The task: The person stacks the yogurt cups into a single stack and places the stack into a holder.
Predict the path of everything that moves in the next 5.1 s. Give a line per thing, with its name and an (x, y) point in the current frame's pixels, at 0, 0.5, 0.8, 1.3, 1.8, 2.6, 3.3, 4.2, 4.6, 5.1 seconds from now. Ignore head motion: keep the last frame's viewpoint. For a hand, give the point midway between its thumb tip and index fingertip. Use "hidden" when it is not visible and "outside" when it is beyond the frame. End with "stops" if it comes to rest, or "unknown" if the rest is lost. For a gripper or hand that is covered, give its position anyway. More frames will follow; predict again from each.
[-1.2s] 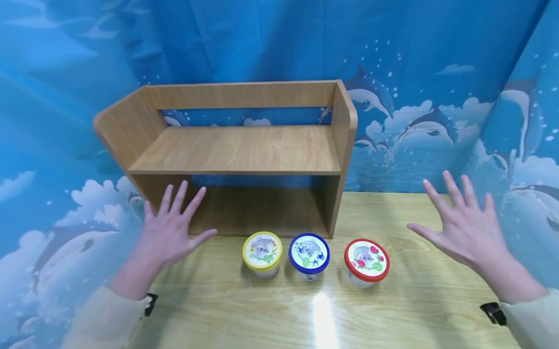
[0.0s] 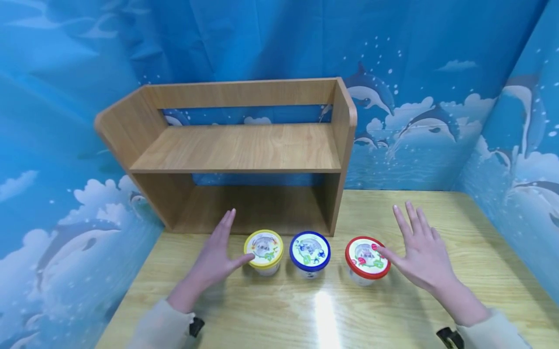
yogurt cup with red lid: (367, 261) (367, 261) (367, 261) (367, 261) (367, 261) (367, 260) (369, 255) (354, 231) (337, 229) (316, 223)
left hand: (243, 234) (250, 248) (249, 252) (253, 256) stops
right hand: (386, 228) (380, 240) (381, 243) (380, 248) (375, 253) (373, 258) (376, 252) (360, 228) (343, 225) (321, 216)

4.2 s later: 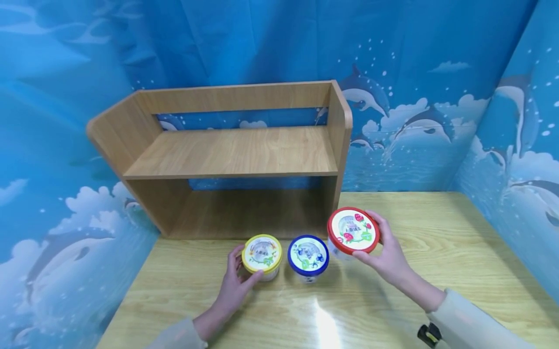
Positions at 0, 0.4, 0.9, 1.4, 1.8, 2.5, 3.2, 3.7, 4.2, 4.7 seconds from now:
yogurt cup with yellow lid: (262, 257) (262, 256) (263, 257) (262, 257) (262, 258) (261, 261) (263, 265) stops
yogurt cup with red lid: (352, 234) (335, 232) (314, 226) (298, 227) (287, 226) (271, 230) (263, 238) stops
right hand: (358, 230) (341, 228) (319, 219) (301, 220) (289, 219) (274, 224) (265, 230) (262, 231) (274, 226) (303, 225)

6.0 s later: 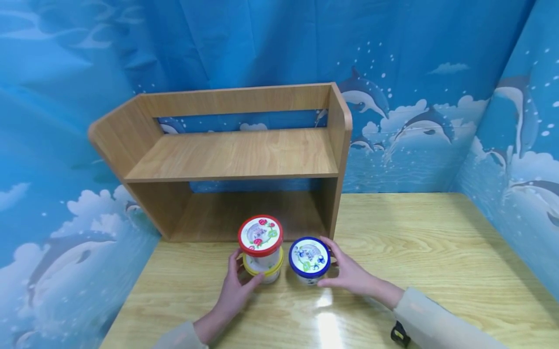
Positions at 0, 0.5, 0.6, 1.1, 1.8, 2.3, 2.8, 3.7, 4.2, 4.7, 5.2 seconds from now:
yogurt cup with blue lid: (310, 260) (310, 260) (310, 260) (310, 259) (311, 260) (317, 253) (323, 243) (306, 213) (286, 198) (263, 209) (256, 216)
right hand: (318, 260) (316, 259) (316, 258) (314, 258) (315, 257) (321, 250) (327, 238) (309, 206) (290, 190) (268, 199) (260, 207)

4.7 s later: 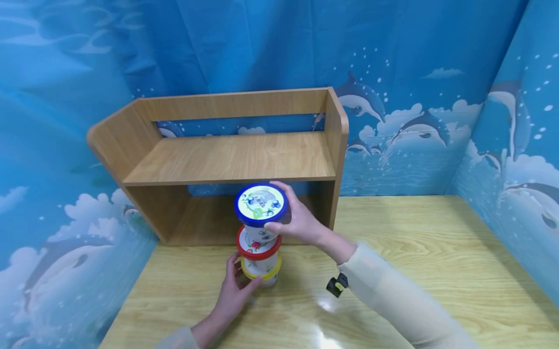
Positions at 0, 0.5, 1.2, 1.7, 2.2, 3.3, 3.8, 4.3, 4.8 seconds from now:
yogurt cup with blue lid: (261, 211) (254, 219) stops
right hand: (266, 201) (258, 210) (264, 208) (295, 196) (335, 169) (336, 119) stops

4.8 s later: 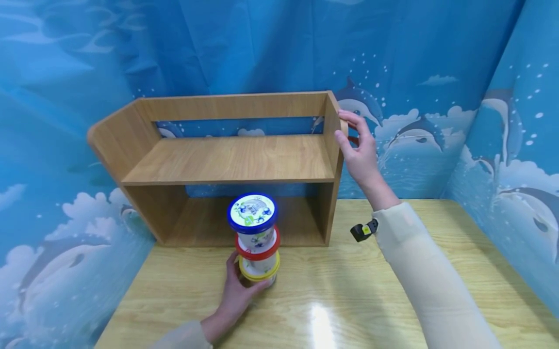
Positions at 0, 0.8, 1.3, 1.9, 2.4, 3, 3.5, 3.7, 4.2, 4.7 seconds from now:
yogurt cup with yellow lid: (260, 274) (260, 274) (258, 274) (252, 264) (245, 241) (232, 209) (223, 184) (222, 175) (223, 163) (227, 154)
yogurt cup with red lid: (258, 256) (258, 256) (257, 253) (250, 242) (240, 214) (224, 174) (212, 145) (211, 136) (213, 125) (219, 117)
yogurt cup with blue lid: (253, 221) (253, 221) (253, 217) (244, 202) (229, 170) (209, 124) (194, 87) (193, 78) (196, 70) (206, 67)
left hand: (253, 264) (255, 263) (253, 263) (247, 253) (238, 232) (222, 197) (212, 168) (212, 159) (213, 147) (218, 139)

